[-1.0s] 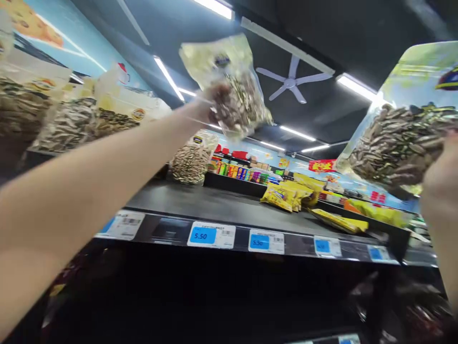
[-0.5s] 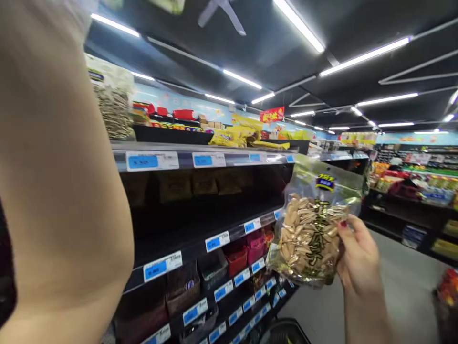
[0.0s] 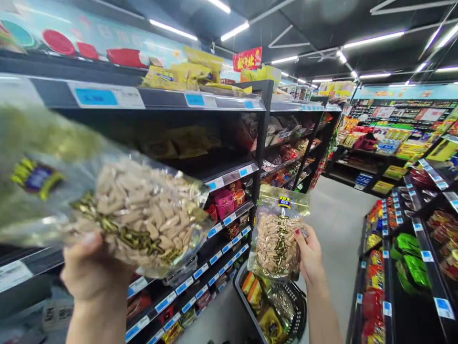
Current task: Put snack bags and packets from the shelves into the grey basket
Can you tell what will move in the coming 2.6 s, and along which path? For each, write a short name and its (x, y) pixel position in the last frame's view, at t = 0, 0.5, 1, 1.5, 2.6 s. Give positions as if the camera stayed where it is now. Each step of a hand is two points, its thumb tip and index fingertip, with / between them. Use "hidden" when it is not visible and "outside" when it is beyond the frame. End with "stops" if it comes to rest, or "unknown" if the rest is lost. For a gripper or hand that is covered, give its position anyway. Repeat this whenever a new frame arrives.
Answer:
clear and gold sunflower seed bag: (279, 234) (300, 245) (339, 258) (383, 273) (275, 289)
clear and gold sunflower seed bag: (114, 203) (185, 266) (230, 273) (232, 275) outside
left hand: (125, 238)/(120, 224) (193, 275)/(186, 272) (233, 285)/(229, 275) (240, 286)/(228, 284) (243, 328)/(241, 334)
right hand: (295, 230)/(296, 224) (315, 238)/(315, 236) unknown

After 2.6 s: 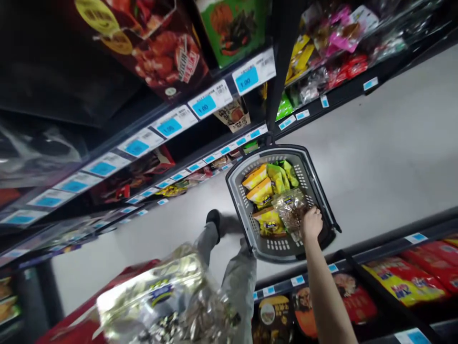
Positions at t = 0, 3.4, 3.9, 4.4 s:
clear and gold sunflower seed bag: (292, 208) (293, 214) (303, 217) (303, 217)
clear and gold sunflower seed bag: (170, 304) (250, 254) (255, 235) (275, 225)
left hand: (198, 270)/(200, 266) (242, 246)/(241, 246) unknown
right hand: (306, 212)/(312, 210) (293, 227)/(295, 218) (255, 278)/(254, 252) (287, 250)/(284, 238)

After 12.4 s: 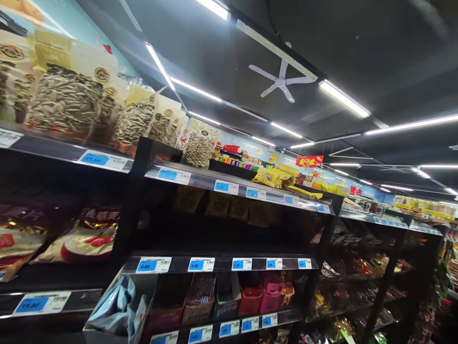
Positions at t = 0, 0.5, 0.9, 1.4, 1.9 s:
bunch of yellow snack packets: (267, 178) (267, 178) (267, 178) (275, 177) (278, 183)

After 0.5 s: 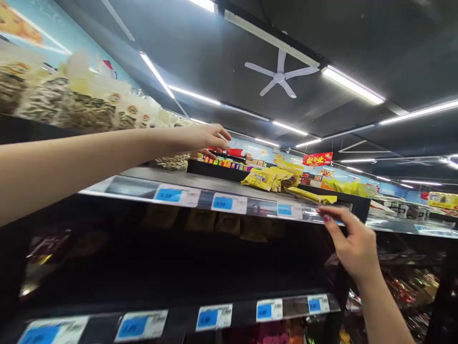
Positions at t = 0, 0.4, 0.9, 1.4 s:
bunch of yellow snack packets: (259, 179) (259, 179) (272, 178) (277, 184)
left hand: (224, 149)/(227, 144) (250, 180)/(244, 178) (274, 177)/(272, 177) (277, 179)/(277, 183)
right hand: (325, 218)/(318, 212) (318, 195)/(314, 196) (319, 198)/(313, 198) (319, 200)/(314, 201)

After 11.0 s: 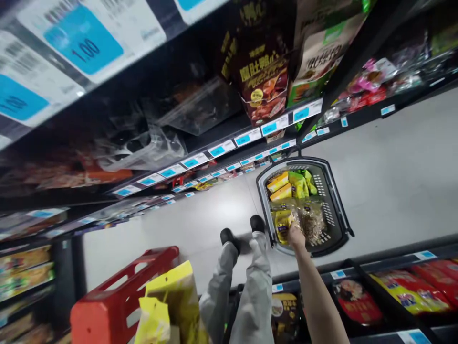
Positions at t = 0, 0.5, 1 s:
yellow snack packet: (284, 225) (286, 257) hidden
right hand: (291, 230)/(291, 225) outside/(228, 314) unknown

